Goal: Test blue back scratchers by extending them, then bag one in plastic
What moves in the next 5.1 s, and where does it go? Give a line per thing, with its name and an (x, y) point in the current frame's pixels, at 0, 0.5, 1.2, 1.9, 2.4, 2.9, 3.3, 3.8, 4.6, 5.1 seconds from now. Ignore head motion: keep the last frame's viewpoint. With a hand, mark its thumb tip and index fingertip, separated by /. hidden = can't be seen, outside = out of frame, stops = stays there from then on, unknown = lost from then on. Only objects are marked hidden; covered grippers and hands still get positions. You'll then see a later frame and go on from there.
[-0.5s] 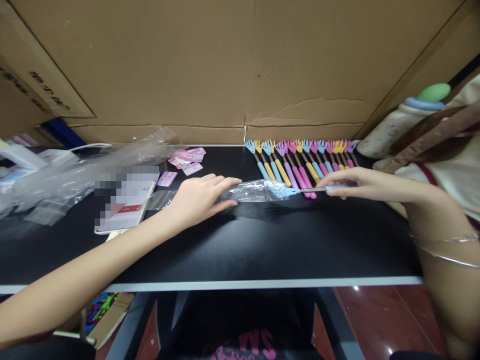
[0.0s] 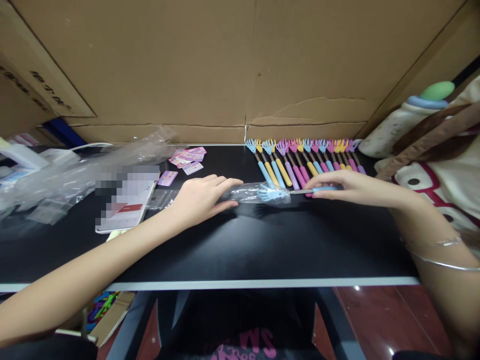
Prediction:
blue back scratcher: (298, 192) (282, 194) (272, 196) (264, 200) (270, 191) (258, 197) (258, 194) (238, 196) (241, 193) (230, 198)
clear plastic sleeve bag: (221, 197) (220, 198) (220, 199) (223, 200) (223, 195) (224, 199) (225, 196) (229, 196) (231, 193) (232, 199)
left hand: (236, 201)/(237, 183) (236, 201)/(238, 185) (236, 204)/(238, 186) (240, 207)/(245, 192) (236, 200)/(240, 186) (242, 208)/(248, 191) (232, 197)/(235, 186) (224, 195)/(234, 187) (221, 192)/(233, 187) (229, 195)/(237, 193)
right hand: (314, 196)/(303, 193) (296, 196)/(288, 195) (286, 201)/(280, 197) (277, 206)/(274, 199) (292, 198)/(291, 195) (277, 202)/(275, 198) (280, 199)/(280, 195) (284, 195)/(286, 194) (292, 192)/(271, 189) (280, 207)/(277, 196)

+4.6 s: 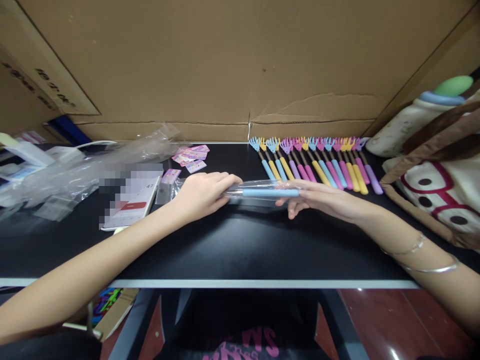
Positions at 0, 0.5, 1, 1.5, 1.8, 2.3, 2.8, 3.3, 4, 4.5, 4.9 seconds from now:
blue back scratcher: (245, 192) (234, 197) (234, 196) (252, 178) (248, 187) (244, 190) (243, 188) (242, 189) (242, 191) (242, 190) (245, 187)
clear plastic sleeve bag: (234, 192) (236, 198) (237, 197) (254, 183) (248, 192) (244, 193) (244, 192) (243, 193) (242, 191) (242, 188) (245, 186)
left hand: (224, 191)/(236, 186) (232, 194)/(241, 192) (243, 209)/(244, 189) (249, 174)/(250, 171) (247, 177)/(250, 178) (231, 193)/(249, 185) (235, 214)/(244, 206) (246, 235)/(238, 231) (239, 231)/(235, 229) (235, 221)/(231, 222) (239, 218)/(237, 214)
right hand: (297, 192)/(276, 188) (285, 206)/(281, 196) (285, 201)/(266, 194) (295, 211)/(277, 204) (256, 224)/(252, 217) (250, 229)/(247, 219) (266, 213)/(256, 216) (269, 231)/(263, 236) (262, 227)/(264, 228) (256, 217)/(263, 217) (261, 214)/(263, 212)

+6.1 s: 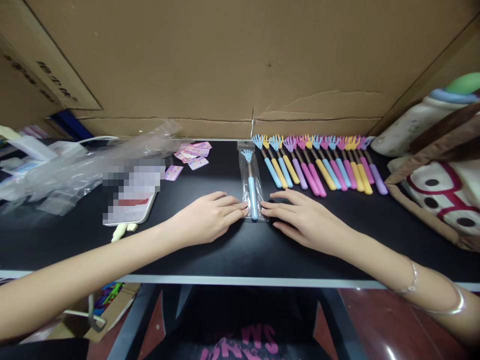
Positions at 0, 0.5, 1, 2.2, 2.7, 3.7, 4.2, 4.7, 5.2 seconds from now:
blue back scratcher: (251, 183) (251, 184) (251, 183) (250, 181) (249, 181) (246, 179) (239, 173) (242, 173) (243, 172)
clear plastic sleeve bag: (251, 182) (251, 183) (251, 181) (250, 179) (249, 180) (248, 176) (239, 171) (242, 170) (244, 171)
left hand: (234, 218)/(246, 212) (245, 219)/(246, 210) (252, 214)/(244, 206) (235, 222)/(249, 206) (246, 212)/(241, 206) (248, 202)/(239, 207) (248, 195)/(249, 186) (262, 203)/(256, 187) (239, 193)/(257, 190)
right hand: (275, 220)/(263, 213) (269, 217)/(262, 204) (258, 208)/(265, 209) (267, 213)/(258, 212) (261, 212)/(258, 211) (255, 212)/(252, 208) (248, 197)/(251, 189) (247, 197)/(254, 187) (250, 191)/(261, 188)

